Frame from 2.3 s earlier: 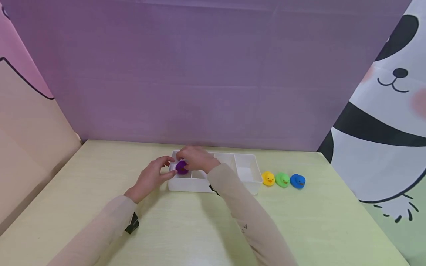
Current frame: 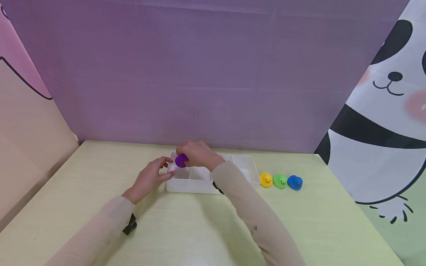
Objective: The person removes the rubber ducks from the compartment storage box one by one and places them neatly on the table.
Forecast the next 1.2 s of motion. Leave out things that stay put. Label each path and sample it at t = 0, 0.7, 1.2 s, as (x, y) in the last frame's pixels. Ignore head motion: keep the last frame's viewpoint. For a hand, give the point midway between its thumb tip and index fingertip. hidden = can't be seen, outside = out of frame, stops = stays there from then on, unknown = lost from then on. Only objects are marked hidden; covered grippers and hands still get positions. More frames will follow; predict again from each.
right hand: (192, 161) (199, 156) unknown

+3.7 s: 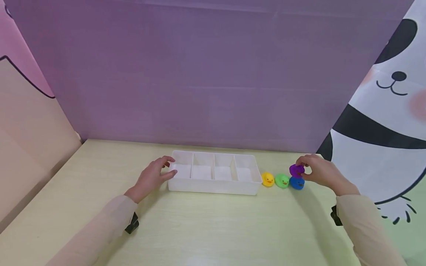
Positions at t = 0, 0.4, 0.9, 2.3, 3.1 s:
purple rubber duck: (297, 171) (308, 174) (315, 180) (312, 184) hidden
right hand: (304, 172) (314, 174) (319, 181) (316, 183) unknown

